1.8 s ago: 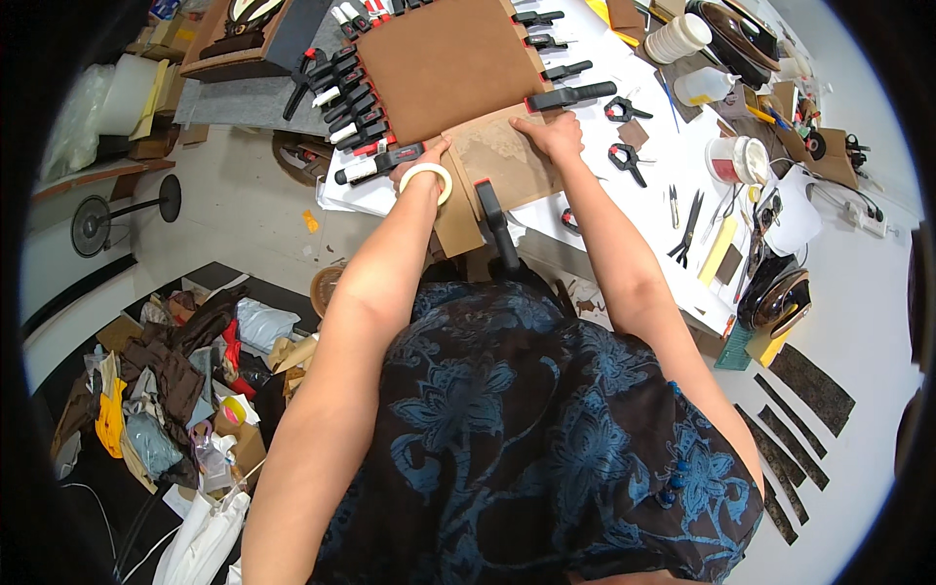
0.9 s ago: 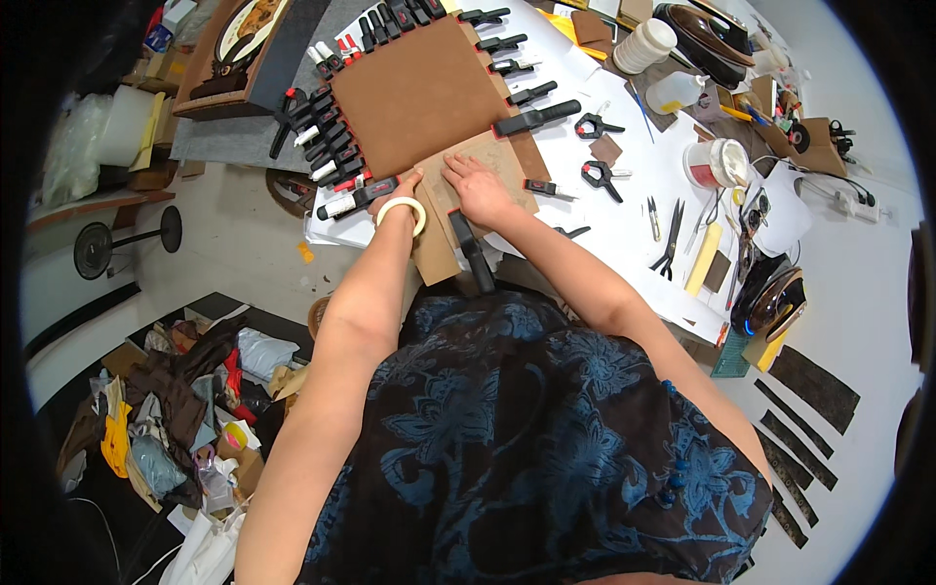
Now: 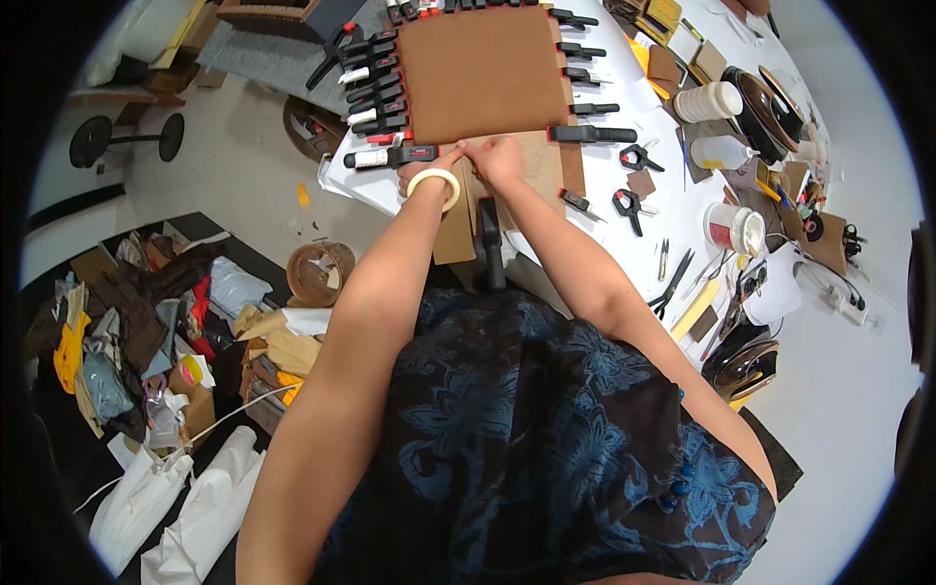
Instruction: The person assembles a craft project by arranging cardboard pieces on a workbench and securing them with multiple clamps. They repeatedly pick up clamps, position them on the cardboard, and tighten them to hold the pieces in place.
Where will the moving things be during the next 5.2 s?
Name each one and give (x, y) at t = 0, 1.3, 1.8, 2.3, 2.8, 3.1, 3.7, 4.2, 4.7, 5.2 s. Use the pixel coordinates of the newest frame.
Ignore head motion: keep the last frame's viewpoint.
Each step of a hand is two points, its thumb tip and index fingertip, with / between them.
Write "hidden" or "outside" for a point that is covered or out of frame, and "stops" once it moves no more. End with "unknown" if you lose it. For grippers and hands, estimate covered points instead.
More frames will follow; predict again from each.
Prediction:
large black spring clamp with red tips: hidden (420, 220) (411, 187) (408, 187) (395, 190) stops
small black spring clamp: (629, 208) (629, 208) (629, 208) (629, 208) (629, 208) (629, 208) (629, 208) (624, 202) (591, 245) (522, 216)
left hand: (459, 153)/(405, 175) (412, 254)/(409, 244) (387, 213)/(390, 201) (406, 211)/(387, 190) (414, 260)/(416, 255) (457, 225)/(471, 209) (471, 197)/(480, 176) (463, 197)/(472, 176) (456, 195)/(470, 174) (450, 194)/(469, 170)
right hand: (460, 144)/(482, 159) (473, 149)/(501, 162) (473, 147)/(500, 166) (472, 149)/(498, 166) (469, 148)/(495, 166) (468, 149)/(493, 168) (482, 153)/(503, 161) (631, 227)/(647, 206) (589, 253)/(593, 265) (525, 223)/(527, 248)

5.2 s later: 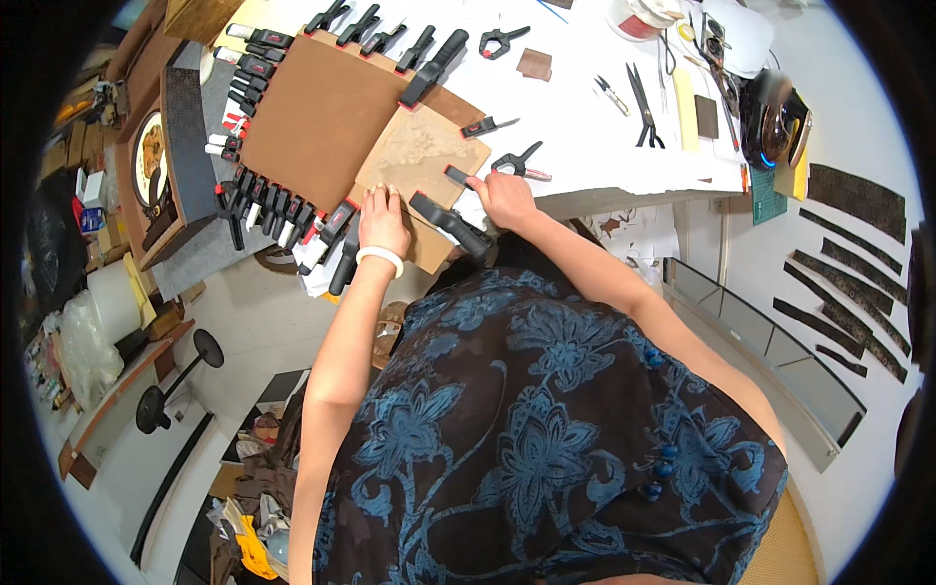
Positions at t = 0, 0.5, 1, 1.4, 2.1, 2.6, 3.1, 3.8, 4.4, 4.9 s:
small black spring clamp: (464, 178) (450, 191) (531, 157) (563, 99) hidden hidden hidden (569, 107) stops
large black spring clamp with red tips: (228, 214) (228, 214) (228, 214) (228, 214) (228, 214) (227, 200) (231, 256) (444, 247) (474, 169) (472, 168)
left hand: (394, 218)/(390, 188) (391, 220)/(388, 187) (391, 220)/(387, 189) (401, 221)/(393, 195) (416, 200)/(405, 182) (433, 185)/(432, 171) (450, 180)/(445, 171) (405, 203)/(402, 182) (393, 211)/(393, 183) (393, 211)/(391, 182)
right hand: (467, 183)/(493, 196) (455, 195)/(476, 210) (536, 161)/(560, 175) (558, 114)/(566, 94) (359, 110)/(361, 107) (226, 224)/(227, 191) (247, 271)/(237, 249) (464, 308)/(434, 287) (490, 195)/(503, 184) (466, 188)/(496, 179)

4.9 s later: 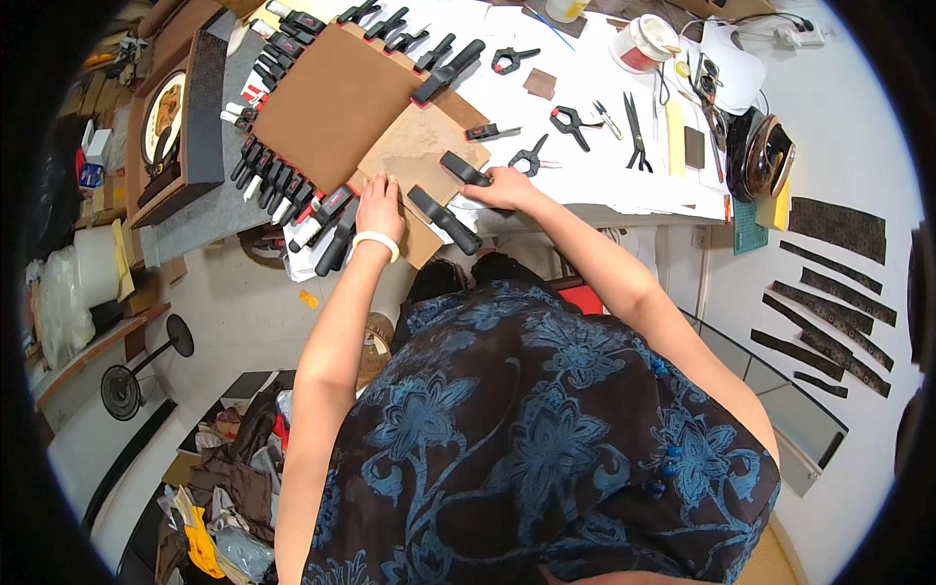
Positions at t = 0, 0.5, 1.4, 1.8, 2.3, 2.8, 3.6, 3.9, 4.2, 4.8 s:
large black clamp with orange-tipped handle: hidden hidden hidden hidden hidden hidden (280, 241) (262, 243) (262, 331) (305, 342)
left hand: (389, 205)/(392, 177) (383, 241)/(375, 237) (393, 192)/(377, 235) (394, 192)/(383, 226) (401, 191)/(396, 211) (372, 311)/(377, 315) (328, 347)/(333, 346) (321, 350)/(325, 348) (264, 323)/(273, 318) (307, 335)/(311, 333)
right hand: (463, 191)/(491, 189) (492, 243)/(496, 234) (437, 230)/(464, 228) (436, 230)/(466, 229) (442, 228)/(471, 229) (413, 242)/(410, 239) (286, 249)/(286, 245) (272, 255)/(270, 250) (263, 328)/(263, 323) (299, 239)/(302, 219)

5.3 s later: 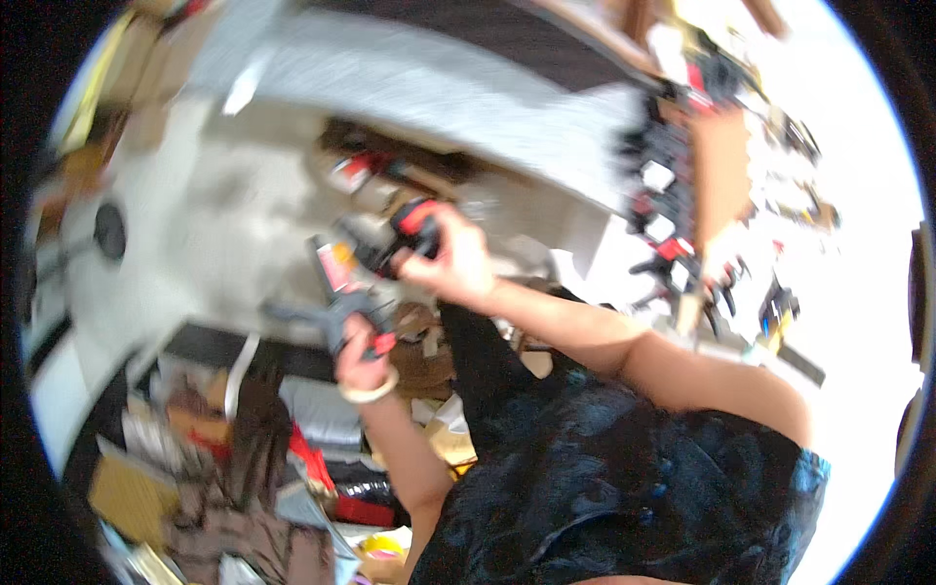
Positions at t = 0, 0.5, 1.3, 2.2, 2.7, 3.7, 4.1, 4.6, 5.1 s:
large black clamp with orange-tipped handle: (345, 313) (614, 370) (680, 353) (701, 357) (718, 339) (556, 135) (581, 125) stops
large black spring clamp with red tips: (415, 228) (716, 372) (774, 283) (725, 228) (761, 243) stops
large black spring clamp with white label: (373, 249) (676, 381) (707, 359) (724, 340) (744, 324) (609, 278) (580, 318) (542, 309) (632, 352)
left hand: (371, 335)/(353, 312) (625, 409)/(636, 353) (699, 385)/(690, 339) (722, 376)/(707, 341) (736, 361)/(729, 328) (603, 143)/(598, 111) (423, 209)/(424, 205) (425, 199)/(423, 202) (419, 270)/(412, 258)
right hand: (398, 262)/(415, 223) (675, 398)/(657, 349) (755, 301)/(752, 287) (722, 231)/(720, 220) (729, 350)/(715, 309) (598, 292)/(602, 252) (572, 331)/(568, 303) (537, 332)/(530, 305) (609, 386)/(618, 332)

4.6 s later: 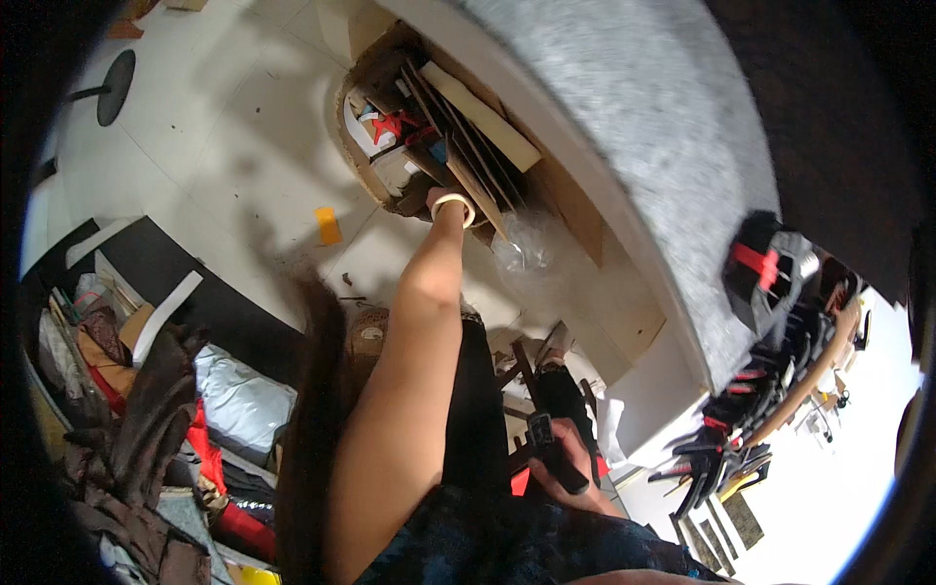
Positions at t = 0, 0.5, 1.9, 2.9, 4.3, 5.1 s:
large black spring clamp with red tips: (715, 488) (715, 488) (715, 488) (715, 488) (691, 452) (673, 449)
large black spring clamp with white label: (554, 452) (632, 567) (736, 470) stops
tan cardboard strip: hidden (426, 264) (751, 408) (747, 407) (749, 403) (742, 392)
large black clamp with white-wrapped handle: (732, 472) (732, 472) (698, 418) (670, 390) (683, 415) (683, 415)
left hand: (462, 205)/(458, 207) (413, 383)/(409, 352) (670, 433)/(675, 396) (630, 410)/(621, 370) (646, 455)/(613, 424) (636, 473)/(614, 444)
right hand: (531, 462)/(538, 430) outside/(638, 545) (766, 404)/(779, 395) (764, 403)/(779, 391) (756, 407)/(745, 411) (753, 389)/(742, 400)

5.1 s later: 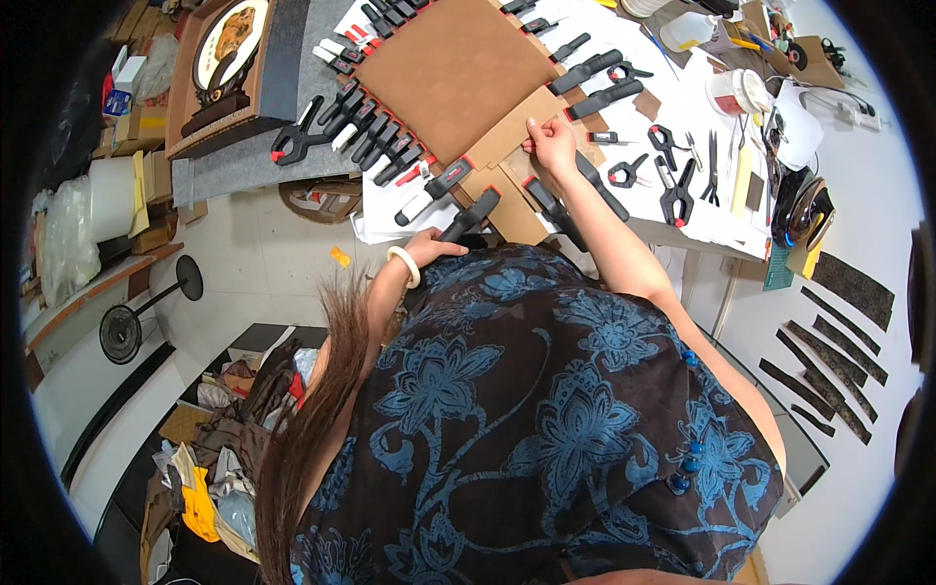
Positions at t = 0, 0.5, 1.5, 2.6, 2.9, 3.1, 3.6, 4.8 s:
left hand: (462, 252)/(447, 245) (441, 231)/(420, 236) (425, 214)/(421, 199) (426, 212)/(417, 203) (430, 215)/(420, 198) (436, 212)/(412, 190) (444, 208)/(419, 195) (416, 214)/(401, 208)
right hand: (526, 118)/(534, 133) (524, 119)/(532, 133) (526, 119)/(535, 134) (498, 139)/(506, 167) (497, 140)/(504, 166) (498, 140)/(504, 168) (514, 152)/(534, 117) (537, 136)/(552, 115)

